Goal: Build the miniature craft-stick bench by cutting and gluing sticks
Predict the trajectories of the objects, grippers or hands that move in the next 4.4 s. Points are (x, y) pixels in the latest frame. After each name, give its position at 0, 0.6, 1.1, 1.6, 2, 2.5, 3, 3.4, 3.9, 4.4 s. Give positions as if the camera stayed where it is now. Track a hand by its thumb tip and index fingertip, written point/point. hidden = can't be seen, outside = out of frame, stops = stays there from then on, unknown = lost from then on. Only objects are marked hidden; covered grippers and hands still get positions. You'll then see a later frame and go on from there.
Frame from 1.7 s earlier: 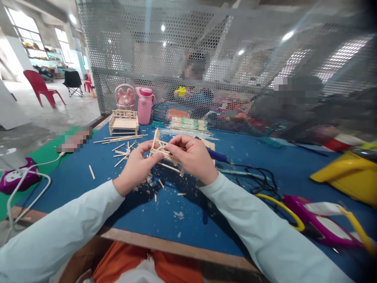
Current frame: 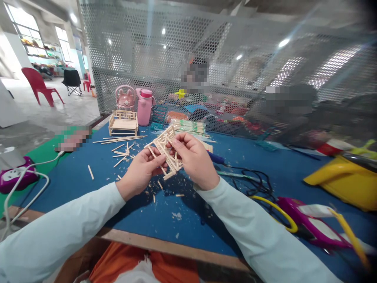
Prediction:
miniature craft-stick bench: (166, 153) (166, 154) (165, 153) (165, 153) (166, 153) (166, 153) (166, 153) (167, 163) (167, 166) (164, 168)
left hand: (170, 154)/(161, 156) (173, 156)/(161, 157) (170, 155)/(162, 157) (171, 156)/(161, 157) (171, 156)/(162, 158) (172, 157)/(161, 159) (173, 156)/(167, 159) (150, 169)/(131, 176) (151, 153)/(154, 146) (154, 154)/(160, 148)
right hand: (170, 139)/(173, 143) (169, 145)/(176, 146) (169, 142)/(176, 143) (167, 147)/(177, 138) (167, 147)/(181, 134) (168, 147)/(184, 135) (167, 147)/(181, 135) (165, 156)/(171, 138) (162, 158)/(161, 140) (157, 157)/(148, 139)

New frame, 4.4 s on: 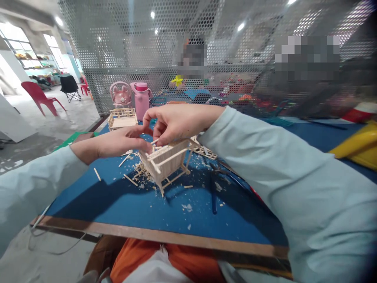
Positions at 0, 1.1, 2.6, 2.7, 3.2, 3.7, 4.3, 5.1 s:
miniature craft-stick bench: (167, 163) (167, 151) (174, 148) (174, 147) (170, 146) stops
left hand: (154, 150)/(161, 143) (165, 149)/(158, 138) (174, 151)/(163, 132) (172, 150)/(161, 132) (165, 148)/(156, 133) (163, 146)/(155, 132) (167, 150)/(156, 132) (167, 150)/(152, 135)
right hand: (159, 152)/(146, 135) (162, 145)/(150, 143) (176, 144)/(178, 152) (176, 144)/(179, 152) (170, 145)/(169, 150) (169, 144)/(168, 150) (169, 147)/(171, 153) (177, 146)/(168, 143)

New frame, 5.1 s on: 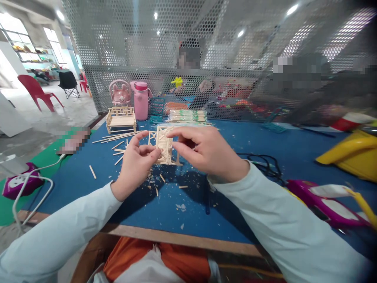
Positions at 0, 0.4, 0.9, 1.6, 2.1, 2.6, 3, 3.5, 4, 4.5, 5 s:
right hand: (174, 145)/(165, 142) (161, 168)/(161, 148) (163, 164)/(161, 149) (162, 165)/(165, 148) (163, 164)/(164, 152) (163, 165)/(164, 152) (163, 165)/(162, 152) (162, 165)/(163, 152) (163, 165)/(163, 153) (162, 167)/(167, 146) (212, 133)/(209, 122)

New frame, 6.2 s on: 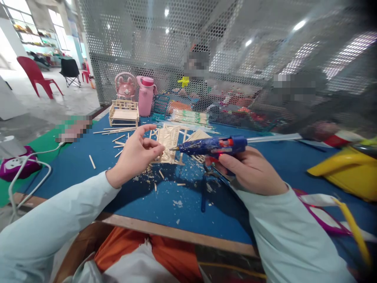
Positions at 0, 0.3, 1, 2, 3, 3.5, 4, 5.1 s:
miniature craft-stick bench: (168, 144) (168, 143) (169, 144) (169, 144) (170, 149) (170, 149) (171, 152) (169, 162)
left hand: (165, 147)/(157, 129) (164, 147)/(157, 129) (165, 147)/(157, 129) (166, 148)/(157, 129) (167, 150)/(154, 136) (169, 151)/(154, 139) (166, 159)/(155, 142) (168, 136)/(163, 131)

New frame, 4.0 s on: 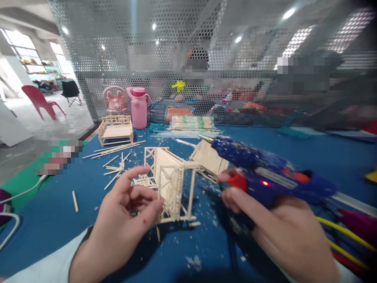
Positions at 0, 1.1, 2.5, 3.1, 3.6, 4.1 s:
miniature craft-stick bench: (169, 184) (169, 198) (149, 176) (145, 163) stops
blue hot glue gun: hidden (234, 168) (259, 181) (222, 201) stops
left hand: (163, 198)/(148, 170) (162, 163)/(157, 153) (146, 137)/(142, 147) (130, 131)/(130, 137) stops

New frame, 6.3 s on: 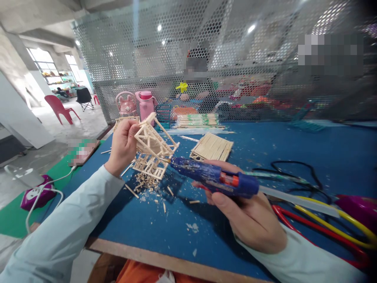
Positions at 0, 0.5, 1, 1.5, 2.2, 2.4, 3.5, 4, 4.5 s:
miniature craft-stick bench: hidden (153, 157) (160, 159) (159, 159) (156, 154) (158, 161) (171, 207) (177, 159) (173, 163)
blue hot glue gun: (215, 178) (213, 170) (208, 175) (210, 176) (246, 155) (233, 136) (221, 150) stops
right hand: (211, 192)/(200, 170) (213, 182)/(202, 183) (211, 190)/(195, 174) (213, 190)/(198, 173) (241, 157)/(228, 144) (230, 144)/(232, 130) (196, 183)/(191, 189) (188, 167)/(193, 175) (197, 201)/(195, 202)

